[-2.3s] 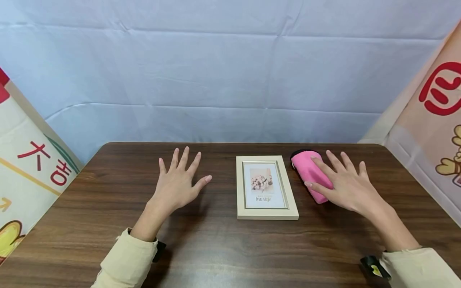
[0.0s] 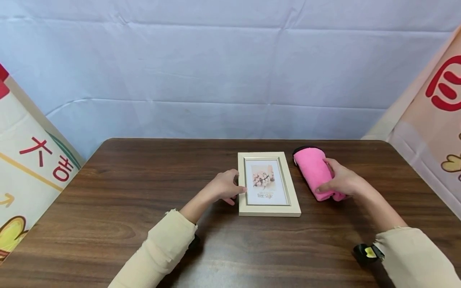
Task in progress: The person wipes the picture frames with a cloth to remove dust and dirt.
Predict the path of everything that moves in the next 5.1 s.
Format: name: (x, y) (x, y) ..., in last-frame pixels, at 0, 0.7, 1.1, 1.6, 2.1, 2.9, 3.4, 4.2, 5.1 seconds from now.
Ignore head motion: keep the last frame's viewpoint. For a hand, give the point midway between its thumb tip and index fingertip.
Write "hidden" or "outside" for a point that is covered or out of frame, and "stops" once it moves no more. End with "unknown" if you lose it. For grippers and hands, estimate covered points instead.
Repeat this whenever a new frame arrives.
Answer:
pink cloth with black trim: (317, 172) (317, 172) (317, 172) (317, 172) (317, 172) (315, 172) (314, 172) (315, 167) (294, 174)
right hand: (324, 174) (324, 176) (324, 175) (323, 176) (324, 176) (324, 177) (324, 178) (326, 174) (305, 179)

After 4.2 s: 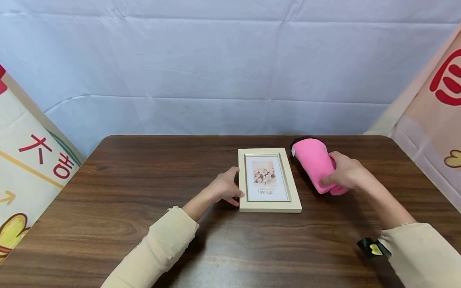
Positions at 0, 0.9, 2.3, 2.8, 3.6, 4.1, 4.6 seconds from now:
pink cloth with black trim: (316, 164) (295, 170) (295, 166) (299, 179) (301, 180) (308, 183) (309, 180)
right hand: (327, 171) (306, 176) (304, 174) (309, 186) (310, 187) (317, 189) (319, 187)

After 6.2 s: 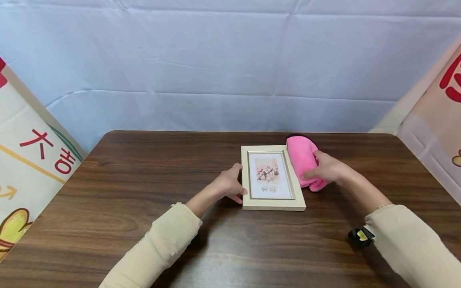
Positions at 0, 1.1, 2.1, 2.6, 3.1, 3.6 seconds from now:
pink cloth with black trim: (304, 162) (310, 180) (293, 177) (291, 173) (288, 161) (288, 156)
right hand: (311, 164) (319, 185) (303, 184) (299, 179) (297, 167) (296, 164)

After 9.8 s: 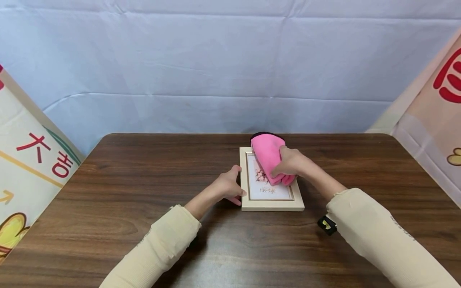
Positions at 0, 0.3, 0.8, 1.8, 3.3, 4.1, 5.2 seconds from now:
pink cloth with black trim: (271, 158) (270, 158) (260, 161) (260, 171) (273, 162) (270, 167) (272, 170)
right hand: (280, 162) (279, 165) (268, 169) (269, 182) (282, 171) (282, 179) (284, 185)

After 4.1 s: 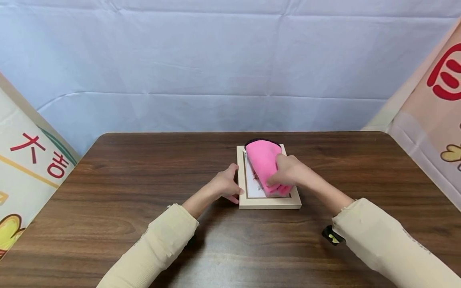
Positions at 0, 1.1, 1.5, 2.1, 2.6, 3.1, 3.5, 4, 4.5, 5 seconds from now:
pink cloth with black trim: (266, 166) (268, 169) (267, 167) (268, 161) (270, 170) (275, 178) (275, 181) (272, 174) (271, 162) (270, 159)
right hand: (278, 178) (280, 183) (279, 180) (278, 175) (283, 183) (287, 192) (287, 195) (284, 188) (281, 176) (280, 173)

